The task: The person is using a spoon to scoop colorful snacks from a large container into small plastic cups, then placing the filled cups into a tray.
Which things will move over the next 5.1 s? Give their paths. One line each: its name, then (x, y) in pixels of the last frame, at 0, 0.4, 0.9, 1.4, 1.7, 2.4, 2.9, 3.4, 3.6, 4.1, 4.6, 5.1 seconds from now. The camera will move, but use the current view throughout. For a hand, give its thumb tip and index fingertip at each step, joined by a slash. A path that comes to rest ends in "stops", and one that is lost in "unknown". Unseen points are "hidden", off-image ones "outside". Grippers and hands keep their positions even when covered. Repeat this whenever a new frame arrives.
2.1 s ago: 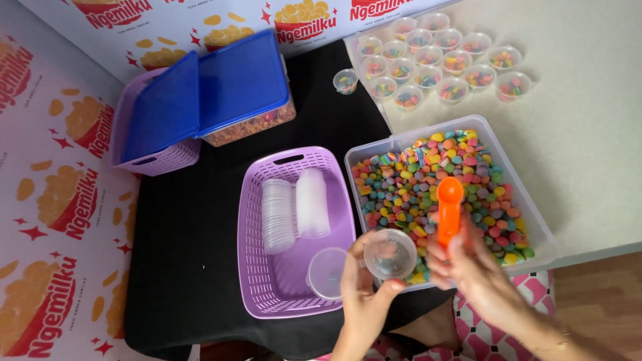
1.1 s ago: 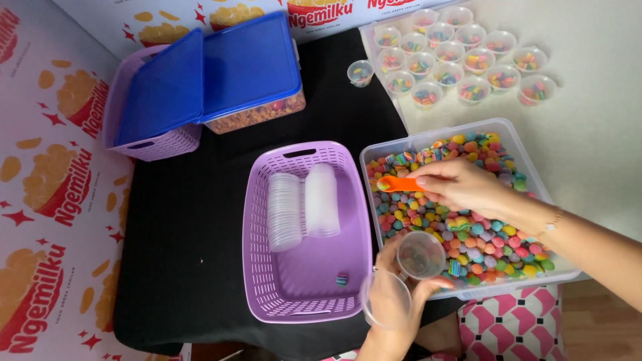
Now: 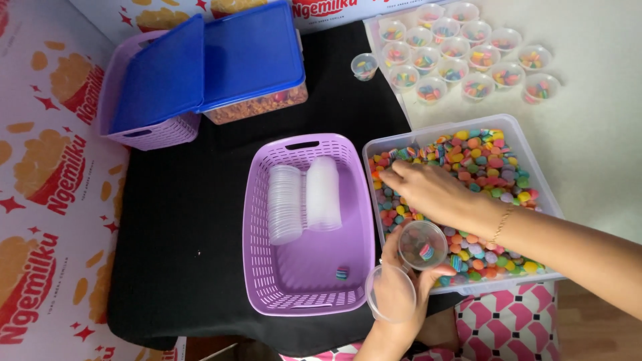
orange plastic spoon: (385, 176) (398, 169) (437, 221) (473, 155) (457, 152) (449, 156) (466, 148) (453, 155) (447, 165) (447, 180) (449, 201) (455, 182)
clear plastic cup with hinged lid: (422, 246) (419, 242) (418, 243) (420, 244) (421, 247) (420, 247) (419, 246) (408, 225) (402, 214) (401, 217) (396, 220) (406, 221)
pink and blue striped candy: (426, 252) (424, 249) (422, 251) (424, 251) (425, 253) (424, 254) (424, 253) (413, 234) (409, 223) (408, 228) (404, 230) (411, 230)
pink and blue striped candy: hidden (379, 174) (416, 231) (419, 235) (420, 238) (418, 238) (419, 237) (409, 218) (405, 208) (404, 213) (400, 214) (410, 214)
rainbow striped candy: hidden hidden hidden hidden hidden hidden hidden hidden hidden hidden (447, 224) (438, 201)
left hand: (450, 268)/(400, 224) (442, 264)/(392, 224) (439, 266)/(395, 226) (444, 269)/(392, 224) (446, 272)/(394, 227) (445, 270)/(394, 228) (445, 270)/(393, 227) (432, 247)/(387, 208) (422, 235)/(380, 199) (425, 233)/(379, 198) (419, 235)/(375, 203) (425, 236)/(385, 203)
right hand: (417, 185)/(383, 171) (409, 163)/(397, 161) (467, 217)/(436, 209) (485, 159)/(470, 147) (489, 168)/(465, 153) (474, 146)/(461, 155) (466, 141)/(455, 148) (465, 143)/(452, 145) (456, 151)/(443, 157) (454, 164)/(445, 174) (446, 188)/(443, 200) (460, 168)/(447, 178)

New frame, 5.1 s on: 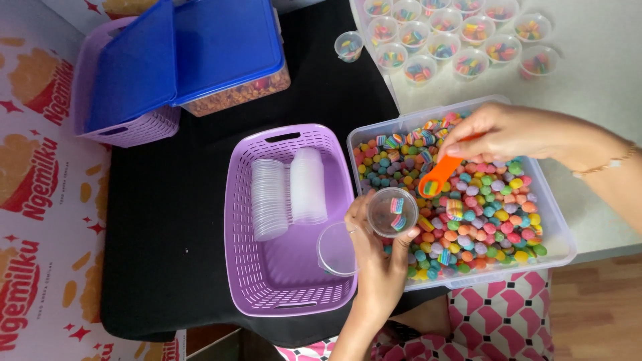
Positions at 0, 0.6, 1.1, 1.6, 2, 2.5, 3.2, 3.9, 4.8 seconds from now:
orange plastic spoon: (446, 167) (445, 171) (434, 206) (451, 174) (410, 186) (452, 242) (461, 255) (427, 270) (444, 201)
rainbow striped candy: (429, 188) (379, 208) (377, 209) (376, 209) (379, 207) (379, 204) (379, 204) (378, 203) (387, 204)
rainbow striped candy: hidden hidden hidden (426, 195) (389, 213) (388, 212) (388, 212) (388, 211) (396, 212)
right hand: (452, 152)/(438, 163) (464, 161)/(446, 159) (433, 196)/(429, 207) (462, 160)/(444, 166) (455, 181)/(419, 182) (512, 240)/(458, 241) (473, 246)/(451, 244) (474, 264)/(428, 267) (474, 206)/(444, 188)

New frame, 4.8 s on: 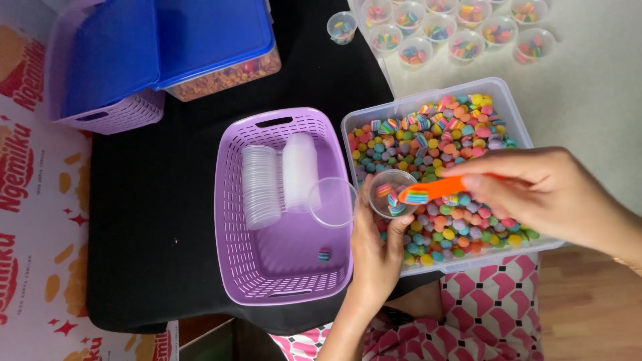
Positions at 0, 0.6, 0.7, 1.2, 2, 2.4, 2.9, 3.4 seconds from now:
orange plastic spoon: (441, 188) (420, 193) (419, 191) (471, 176) (426, 159) (429, 163) (426, 156) (423, 153)
clear plastic cup with hinged lid: (393, 195) (400, 197) (400, 197) (399, 195) (418, 203) (421, 203) (412, 197) (414, 196)
rainbow striped candy: (415, 197) (388, 206) (388, 206) hidden hidden hidden hidden hidden
left hand: (406, 216)/(369, 178) (409, 220)/(366, 178) (409, 220)/(364, 178) (405, 220)/(369, 180) (431, 213)/(403, 183) (429, 207)/(411, 182) (420, 205)/(399, 173) (422, 204)/(397, 167)
right hand: (472, 192)/(442, 174) (470, 185)/(433, 185) (469, 186)/(432, 186) (500, 185)/(487, 163) (430, 202)/(418, 164) (433, 204)/(423, 174) (435, 190)/(419, 171) (433, 190)/(417, 169)

